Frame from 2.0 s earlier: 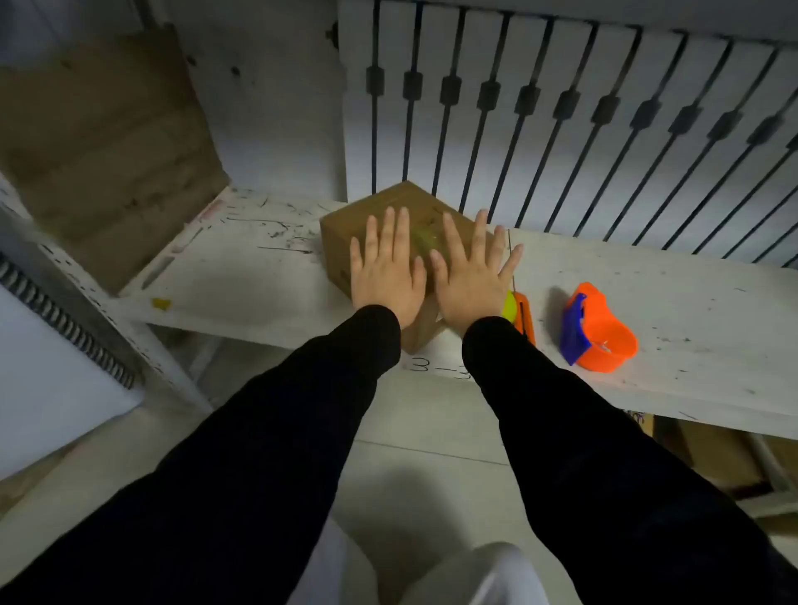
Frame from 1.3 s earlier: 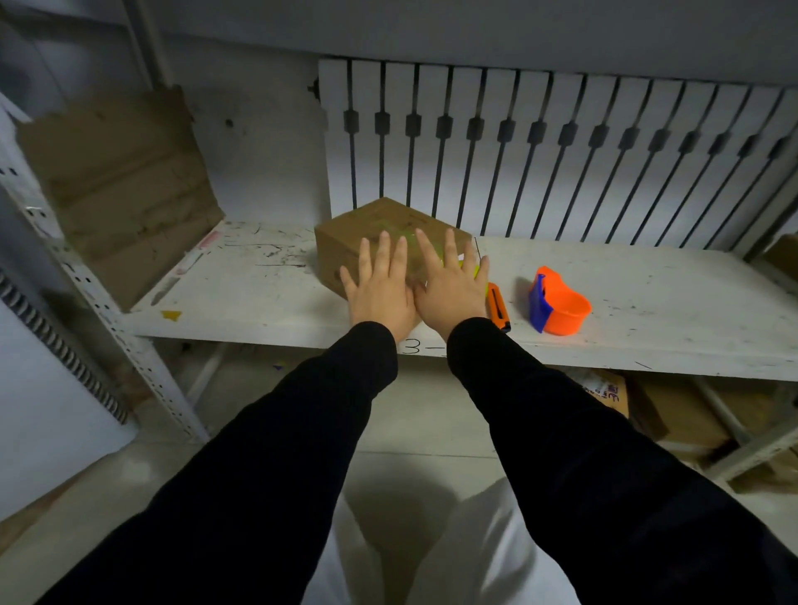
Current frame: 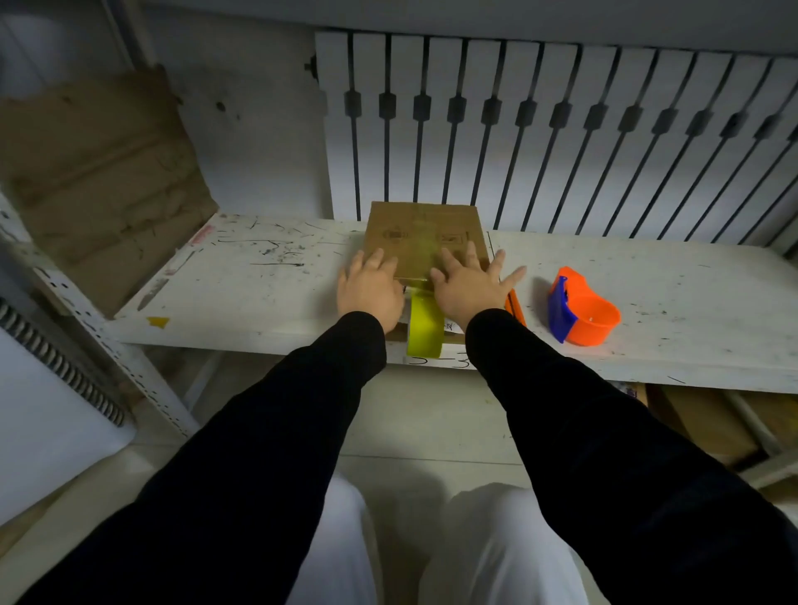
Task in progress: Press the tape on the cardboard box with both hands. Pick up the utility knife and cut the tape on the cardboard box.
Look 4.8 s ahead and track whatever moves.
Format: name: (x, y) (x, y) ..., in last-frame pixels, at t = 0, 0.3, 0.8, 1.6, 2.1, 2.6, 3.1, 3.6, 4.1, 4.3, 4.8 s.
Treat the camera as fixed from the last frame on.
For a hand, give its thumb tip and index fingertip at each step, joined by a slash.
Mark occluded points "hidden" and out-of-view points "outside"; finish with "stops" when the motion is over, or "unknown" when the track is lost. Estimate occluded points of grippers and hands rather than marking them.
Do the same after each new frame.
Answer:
yellow tape roll: (425, 327) (425, 327) (425, 327) (425, 327) (425, 327) (425, 327) (425, 327) (412, 331) (414, 327) (412, 329) (414, 344)
orange utility knife: (515, 307) (515, 307) (512, 306) (508, 305) (518, 287) (497, 276) (479, 291) (456, 279) (422, 253) (415, 262) (416, 263)
left hand: (392, 277)/(392, 251) (414, 275)/(408, 257) (470, 262)/(460, 243) (498, 300)/(498, 279) (507, 284)/(499, 249) (486, 273)/(512, 293) (468, 293)/(494, 302) (393, 307)/(394, 306) (418, 297)/(408, 298) (415, 298)/(403, 296) (410, 309)/(400, 312)
right hand: (437, 268)/(443, 250) (433, 270)/(439, 256) (483, 256)/(490, 239) (510, 316)/(516, 310) (514, 294)/(509, 297) (489, 298)/(477, 284) (481, 291)/(466, 312) (463, 304)/(460, 303) (409, 283)/(436, 260) (406, 281)/(433, 274) (404, 283)/(433, 276)

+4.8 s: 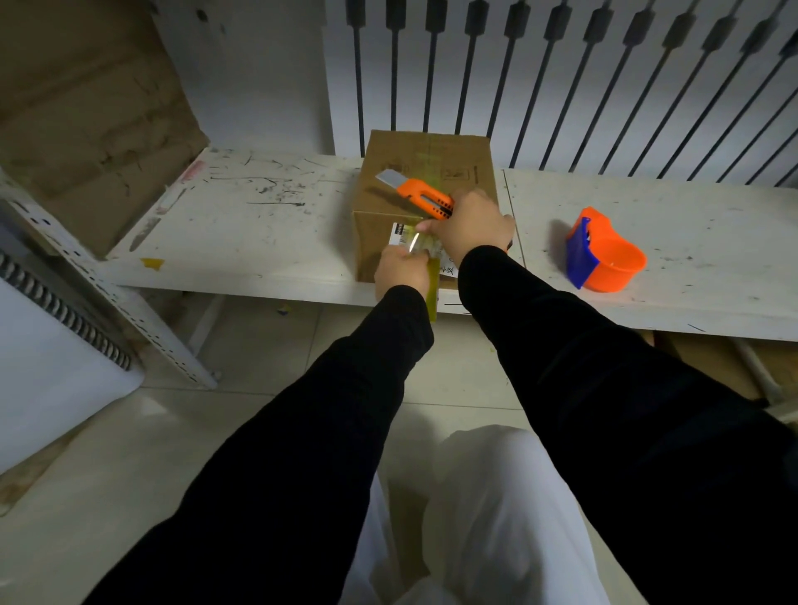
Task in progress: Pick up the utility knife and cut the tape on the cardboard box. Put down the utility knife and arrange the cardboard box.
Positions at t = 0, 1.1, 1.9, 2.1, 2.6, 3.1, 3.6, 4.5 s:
yellow tape roll: (426, 287) (426, 290) (430, 301) (457, 309) (541, 283) (512, 251) (510, 250) (516, 256)
orange utility knife: (428, 200) (466, 233) (494, 244) (515, 248) (578, 277) (554, 264) (568, 264) (571, 270)
left hand: (422, 250)/(410, 253) (396, 254)/(396, 256) (410, 266)/(405, 268) (438, 270)/(435, 272) (555, 267)/(540, 242) (528, 268)/(541, 233) (529, 266)/(541, 228) (423, 200)/(426, 188)
right hand: (415, 220)/(447, 214) (472, 227)/(476, 223) (500, 240)/(508, 230) (511, 246)/(522, 245) (566, 280)/(569, 271) (547, 266)/(543, 266) (573, 270)/(568, 260) (448, 201)/(443, 192)

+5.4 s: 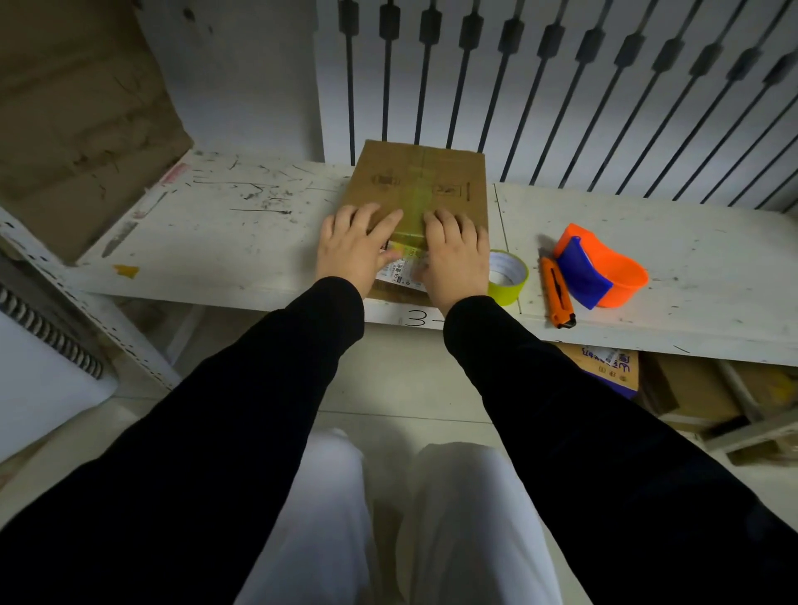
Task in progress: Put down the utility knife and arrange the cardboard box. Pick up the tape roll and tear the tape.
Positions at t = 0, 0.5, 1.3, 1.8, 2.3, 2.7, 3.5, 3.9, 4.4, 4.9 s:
brown cardboard box with white label: (413, 215) (392, 217) (370, 223) stops
yellow tape roll: (501, 277) (501, 277) (501, 277) (503, 274) (510, 274) (525, 278) (522, 264) (516, 263) (516, 261) (526, 266)
left hand: (396, 250)/(394, 206) (376, 249)/(372, 207) (495, 257)/(514, 218) (504, 291)/(515, 272) (500, 283)/(504, 275) (511, 286)/(519, 282) (513, 266)/(524, 274) (512, 266)/(522, 276) (509, 260)/(522, 269) (511, 255)/(524, 269)
right hand: (415, 260)/(430, 218) (415, 255)/(429, 210) (509, 260)/(524, 244) (537, 295)/(552, 268) (514, 274)/(559, 249) (515, 269)/(540, 241) (521, 284)/(535, 246) (518, 279)/(531, 254) (521, 274)/(530, 252) (547, 262)/(536, 256)

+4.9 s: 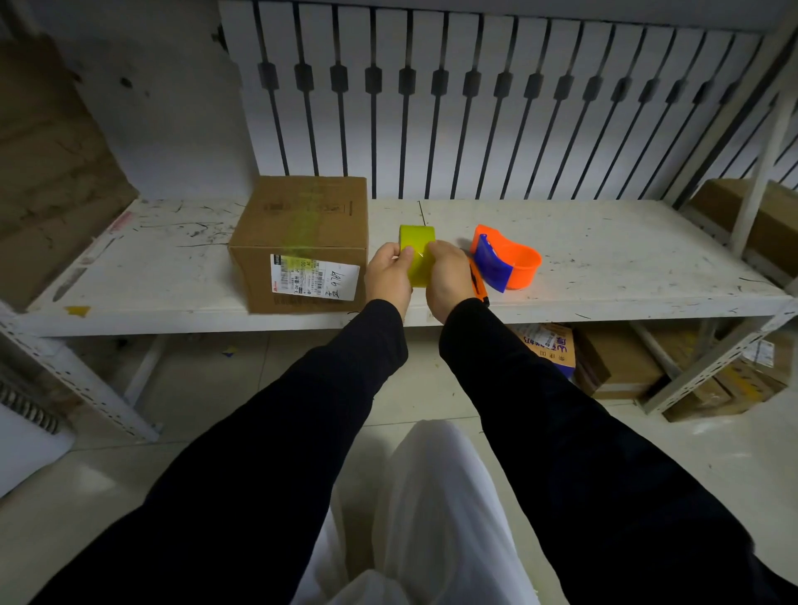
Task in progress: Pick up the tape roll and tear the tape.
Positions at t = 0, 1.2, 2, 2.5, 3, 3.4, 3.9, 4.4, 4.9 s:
yellow tape roll: (416, 253) (422, 251) (410, 256) (412, 256) (414, 256) (405, 264) (414, 262) (420, 285) (428, 306)
left hand: (408, 248)/(417, 256) (418, 250)/(425, 253) (402, 248)/(409, 254) (403, 246)/(411, 251) (422, 259)/(421, 253) (414, 265)/(406, 256) (423, 265)/(415, 253) (429, 256)/(415, 260) (427, 255)/(416, 277)
right hand: (432, 248)/(429, 246) (442, 250)/(436, 249) (420, 247)/(427, 228) (431, 242)/(428, 241) (438, 254)/(437, 244) (423, 240)/(430, 232) (432, 242)/(429, 244) (440, 241)/(432, 240) (441, 233)/(433, 234)

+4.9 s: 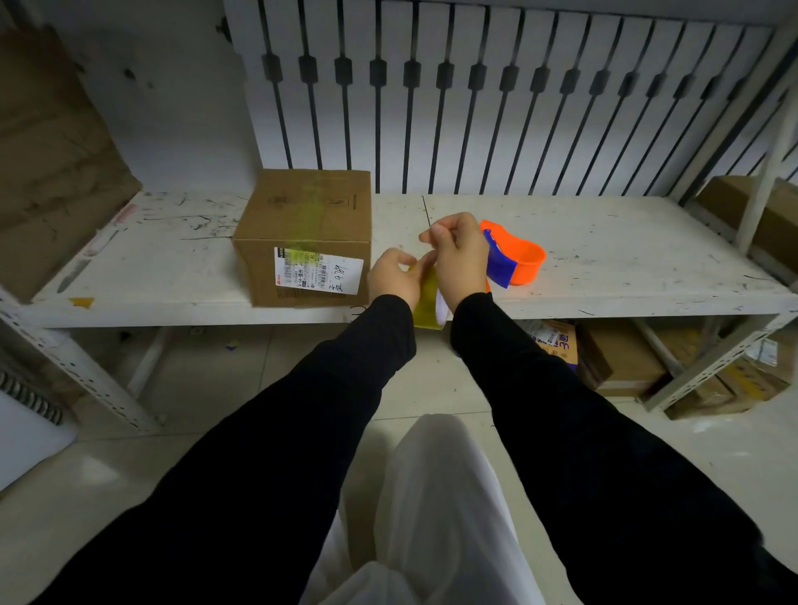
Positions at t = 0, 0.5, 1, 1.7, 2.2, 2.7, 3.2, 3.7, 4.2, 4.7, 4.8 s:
yellow tape roll: (431, 299) (419, 286) (414, 291) (428, 297) (419, 298) (414, 292) (423, 299) (435, 301) (429, 305) (432, 282) (436, 277)
left hand: (431, 249)/(420, 270) (409, 225)/(415, 242) (402, 227)/(412, 243) (413, 232)/(417, 238) (419, 234)/(421, 243) (416, 233)/(412, 238) (435, 248)/(444, 243) (430, 243)/(434, 244) (432, 258)/(419, 250) stops
right hand: (446, 226)/(438, 227) (439, 217)/(429, 220) (434, 228)/(443, 215) (446, 233)/(456, 228) (439, 246)/(433, 232) (426, 243)/(429, 251) (440, 251)/(431, 254) (438, 243)/(440, 253) (441, 243)/(450, 251) (464, 235)/(477, 246) (468, 237)/(481, 250)

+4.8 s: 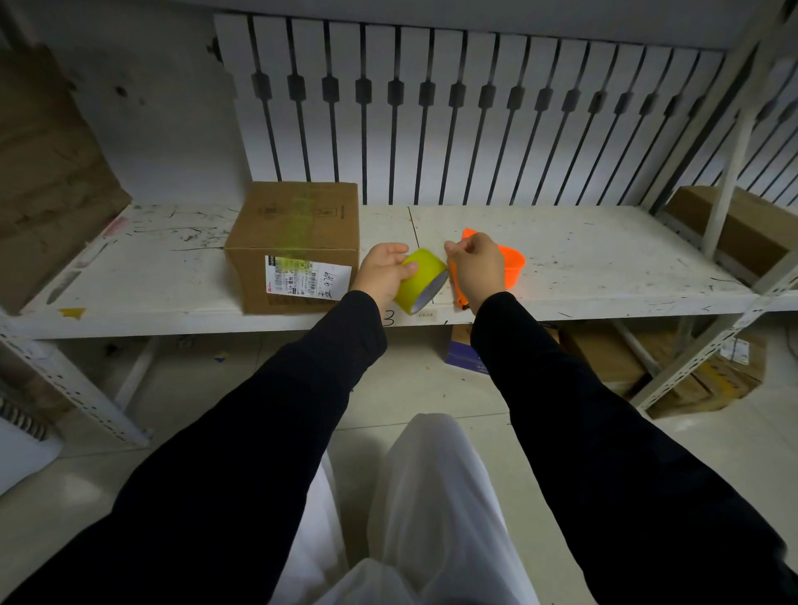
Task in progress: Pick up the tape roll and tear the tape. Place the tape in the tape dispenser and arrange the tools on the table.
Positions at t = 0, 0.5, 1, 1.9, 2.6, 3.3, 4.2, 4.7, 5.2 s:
yellow tape roll: (420, 281) (425, 266) (437, 263) (522, 240) (520, 256) (503, 269) stops
orange utility knife: (459, 292) (459, 292) (459, 292) (459, 292) (459, 292) (459, 292) (415, 267) (413, 271) (405, 278)
orange and blue tape dispenser: (500, 262) (500, 262) (500, 262) (492, 257) (461, 259) stops
left hand: (413, 267)/(406, 252) (412, 266)/(418, 248) (426, 246)/(429, 240) (505, 276)/(487, 259) (447, 279)/(451, 270) (455, 291)/(446, 237) (427, 290)/(425, 296) (423, 309)/(416, 290) (413, 304)/(412, 292)
right hand: (450, 243)/(461, 254) (446, 256)/(449, 247) (448, 260)/(442, 246) (516, 253)/(521, 245) (512, 268)/(513, 260) (500, 284)/(512, 264) (434, 275)/(430, 286) (410, 267)/(402, 283) (400, 288)/(396, 289)

